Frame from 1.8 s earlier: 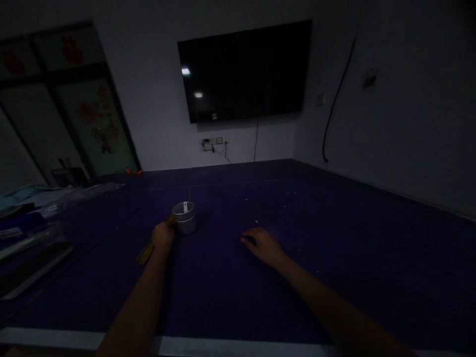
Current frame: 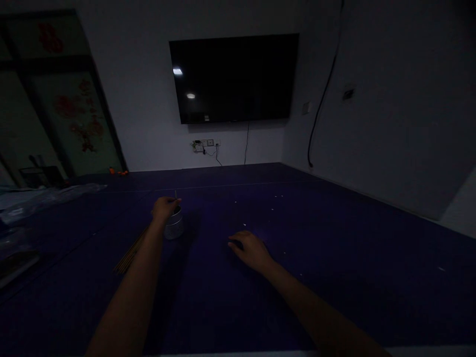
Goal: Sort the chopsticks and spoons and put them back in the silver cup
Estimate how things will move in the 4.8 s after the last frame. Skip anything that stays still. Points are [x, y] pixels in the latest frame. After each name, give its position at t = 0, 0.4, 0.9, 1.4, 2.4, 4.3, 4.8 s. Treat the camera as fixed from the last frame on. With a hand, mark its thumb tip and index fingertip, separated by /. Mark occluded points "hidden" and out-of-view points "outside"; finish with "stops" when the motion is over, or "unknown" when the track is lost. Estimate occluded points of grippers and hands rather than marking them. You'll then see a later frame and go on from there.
left hand: [180, 200]/[177, 203] [178, 204]/[177, 205] [174, 197]/[175, 199] [172, 197]/[172, 197] [169, 196]/[169, 196] unknown

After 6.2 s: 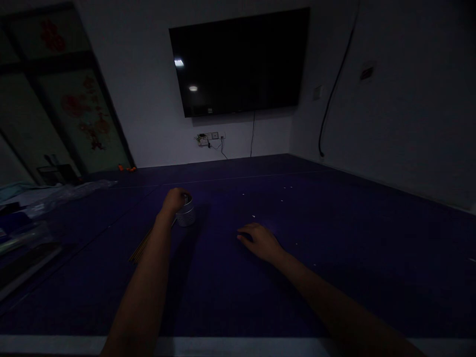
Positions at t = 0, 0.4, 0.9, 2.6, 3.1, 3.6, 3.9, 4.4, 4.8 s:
white ceramic spoon: [186, 199] [185, 200] hidden [164, 231] [173, 235] [177, 238] [179, 235] [179, 234] [173, 236]

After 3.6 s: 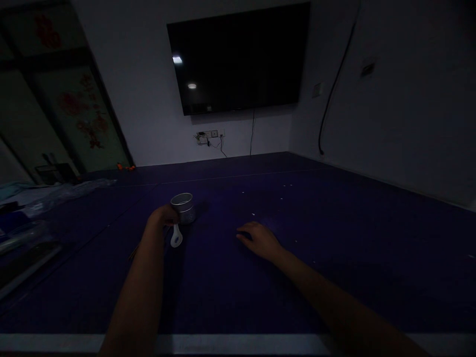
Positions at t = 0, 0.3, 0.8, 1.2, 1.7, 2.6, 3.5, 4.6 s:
white ceramic spoon: [176, 236] [178, 233] [178, 232] [173, 235] [173, 235] [174, 233] [170, 234] [167, 239]
left hand: [177, 224]/[179, 219] [178, 223]/[179, 218] [176, 221]/[177, 217] [176, 225]/[178, 221] [177, 227]/[178, 224] [190, 221]/[186, 211] [228, 207]/[219, 209] [189, 225]/[187, 223]
right hand: [238, 236]/[234, 233] [238, 236]/[234, 233] [237, 236]/[234, 233] [238, 237]/[234, 233] [237, 236]/[234, 233] [237, 237]/[234, 233] [250, 220]/[246, 216] [258, 224]/[260, 228]

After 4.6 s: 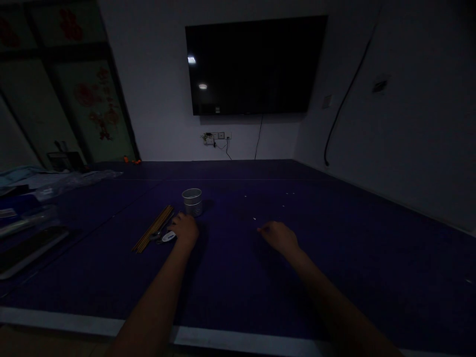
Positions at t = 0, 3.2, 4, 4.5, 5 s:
left hand: [192, 223]/[190, 221] [162, 220]/[154, 221] [161, 222]/[158, 224] stops

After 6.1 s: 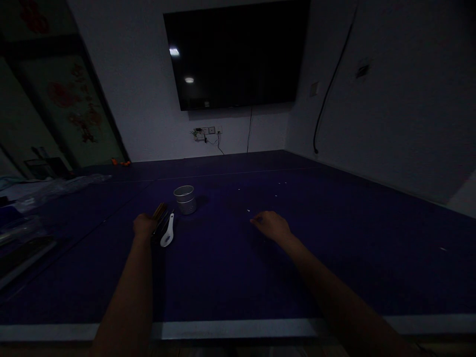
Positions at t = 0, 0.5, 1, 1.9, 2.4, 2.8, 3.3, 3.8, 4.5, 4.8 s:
bundle of wooden chopsticks: [150, 224] [149, 224] [148, 226] [146, 227] [143, 229] [135, 224] [195, 187] [225, 225] [230, 232] [230, 232]
left hand: [159, 220]/[155, 225] [157, 223]/[154, 224] [160, 222]/[152, 223] [157, 224]/[150, 224] [157, 224]/[152, 223] [146, 220]/[143, 218] [194, 194]/[199, 184] [230, 216]/[227, 213] [235, 226]/[235, 223] [234, 229]/[235, 222]
right hand: [251, 221]/[254, 223] [251, 221]/[253, 223] [251, 222]/[253, 223] [251, 222]/[253, 224] [251, 222]/[252, 224] [250, 221]/[252, 223] [240, 218]/[233, 216] [229, 225]/[226, 215] [230, 232]/[225, 230] [231, 231]/[226, 229]

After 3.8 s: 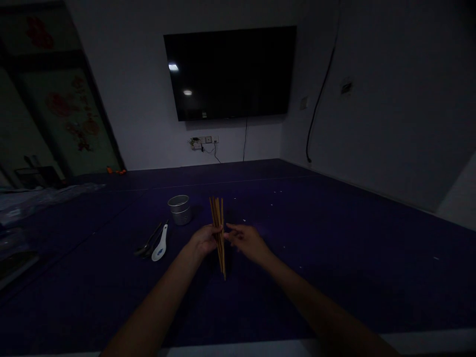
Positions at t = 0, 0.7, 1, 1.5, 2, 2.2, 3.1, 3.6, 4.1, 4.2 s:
bundle of wooden chopsticks: [219, 236] [225, 244] stops
left hand: [225, 227]/[222, 224] [230, 237]/[230, 234] [229, 241]/[230, 233] [228, 240]/[229, 233] [228, 241]/[230, 232] [229, 241]/[231, 234] [221, 240]/[226, 237] [214, 235]/[220, 236] [216, 235]/[222, 231] [216, 234]/[222, 231]
right hand: [223, 236]/[221, 226] [225, 244]/[219, 241] [225, 243]/[221, 241] [225, 244]/[222, 249] [230, 246]/[221, 248] [231, 247]/[222, 249] unknown

